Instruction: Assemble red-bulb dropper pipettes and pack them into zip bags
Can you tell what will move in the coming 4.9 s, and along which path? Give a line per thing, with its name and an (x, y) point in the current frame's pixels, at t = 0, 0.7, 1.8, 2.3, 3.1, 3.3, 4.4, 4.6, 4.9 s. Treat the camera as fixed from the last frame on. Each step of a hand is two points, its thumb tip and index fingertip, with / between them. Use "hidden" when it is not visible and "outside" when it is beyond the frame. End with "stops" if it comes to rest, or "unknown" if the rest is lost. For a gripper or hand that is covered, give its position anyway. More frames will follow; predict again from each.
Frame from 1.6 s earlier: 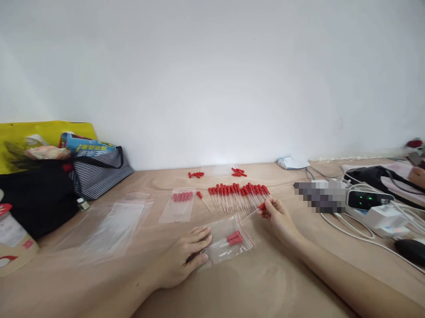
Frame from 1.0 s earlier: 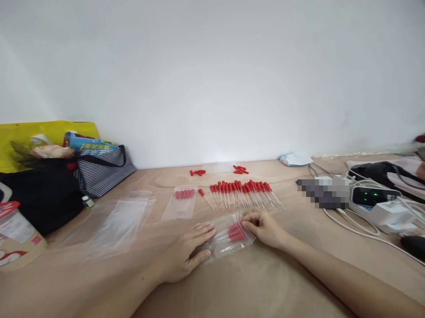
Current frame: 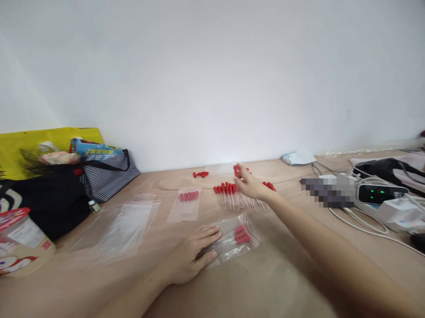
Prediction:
red-bulb dropper pipette: (225, 204) (253, 211) (233, 231) (230, 229) (230, 229) (230, 229) hidden hidden hidden
red-bulb dropper pipette: hidden hidden hidden hidden (248, 190) (263, 197) (243, 234) (242, 234) (237, 236)

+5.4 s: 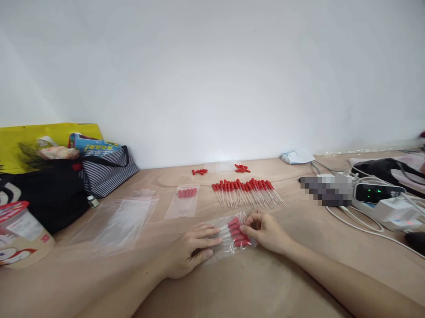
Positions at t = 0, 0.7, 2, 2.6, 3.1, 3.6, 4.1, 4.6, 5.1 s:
clear zip bag: (230, 236) (226, 239) (195, 199) stops
clear zip bag: hidden hidden (128, 219) (189, 214) (226, 239) stops
left hand: (212, 253)/(225, 242) (231, 236)/(225, 225) (141, 218)/(128, 218) (190, 231)/(198, 214) (218, 266)/(228, 238) (219, 269)/(230, 240) unknown
right hand: (241, 227)/(247, 230) (245, 220)/(248, 227) (245, 230)/(242, 225) (247, 226)/(245, 225) (255, 190)/(251, 187) (251, 187)/(250, 185) (253, 188)/(254, 185) (252, 192)/(250, 188) (255, 194)/(260, 176)

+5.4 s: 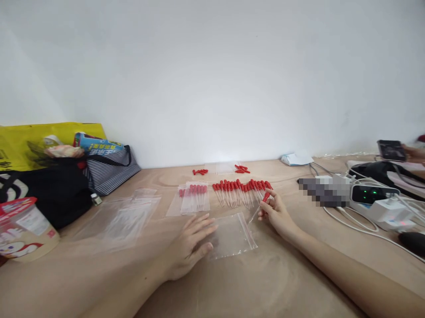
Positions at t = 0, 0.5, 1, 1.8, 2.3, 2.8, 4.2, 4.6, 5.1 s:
red-bulb dropper pipette: (260, 206) (244, 223) (233, 235) (229, 238) (233, 233) stops
red-bulb dropper pipette: hidden hidden hidden hidden (266, 193) (258, 188) (234, 228) (233, 232) (233, 232)
right hand: (259, 202)/(265, 190) (254, 212)/(257, 211) (247, 236)/(244, 230) (244, 232)/(241, 233) (256, 187)/(257, 187) (251, 178)/(253, 180) (243, 222)/(245, 223) (249, 208)/(251, 211) (240, 193)/(240, 188)

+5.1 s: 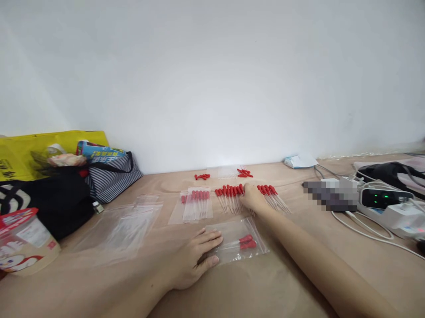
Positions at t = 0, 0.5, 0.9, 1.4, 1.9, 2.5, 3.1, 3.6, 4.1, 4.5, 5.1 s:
red-bulb dropper pipette: (247, 198) (253, 197) (272, 211) (249, 228) (239, 237) (235, 238) (235, 238) hidden hidden hidden hidden
red-bulb dropper pipette: hidden hidden hidden hidden hidden hidden (247, 189) (269, 212) (254, 223) (243, 229) (238, 238)
right hand: (244, 198)/(243, 193) (252, 197)/(249, 187) (268, 207)/(277, 194) (258, 219)/(259, 217) (249, 229)/(251, 233) (254, 202)/(254, 203) (241, 182)/(243, 186) (276, 196)/(279, 197) (262, 212)/(268, 213) (249, 225)/(253, 224) (244, 230)/(251, 238)

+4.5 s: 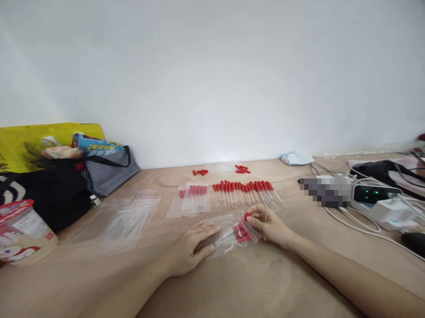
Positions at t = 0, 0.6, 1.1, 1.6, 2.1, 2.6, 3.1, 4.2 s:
red-bulb dropper pipette: (239, 223) (234, 231) hidden hidden hidden hidden hidden hidden
red-bulb dropper pipette: hidden hidden (239, 194) (237, 192) (266, 203) (243, 218) (233, 224) (231, 223)
right hand: (245, 218)/(249, 217) (241, 223)/(247, 231) (238, 193)/(240, 189) (237, 190)/(238, 181) (264, 198)/(269, 188) (252, 209)/(253, 206) (240, 217)/(241, 217) (244, 220)/(253, 225)

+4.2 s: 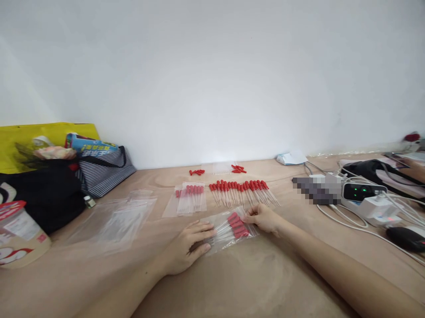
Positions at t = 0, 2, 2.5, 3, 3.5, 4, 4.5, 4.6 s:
clear zip bag: (229, 230) (169, 203) stops
clear zip bag: hidden (121, 218) (221, 240) (225, 234) stops
red-bulb dropper pipette: hidden hidden hidden hidden (230, 193) (257, 197) (257, 208) (248, 215)
left hand: (208, 247)/(219, 233) (124, 218)/(122, 215) (224, 247)/(234, 229) (214, 255)/(227, 240) (212, 248)/(223, 246) (211, 247)/(222, 243) (207, 251)/(213, 230) (207, 250)/(213, 228)
right hand: (238, 219)/(248, 224) (235, 225)/(236, 222) (249, 210)/(248, 212) (239, 194)/(237, 193) (226, 192)/(225, 187) (253, 194)/(262, 178) (260, 203)/(261, 195) (258, 205)/(257, 201)

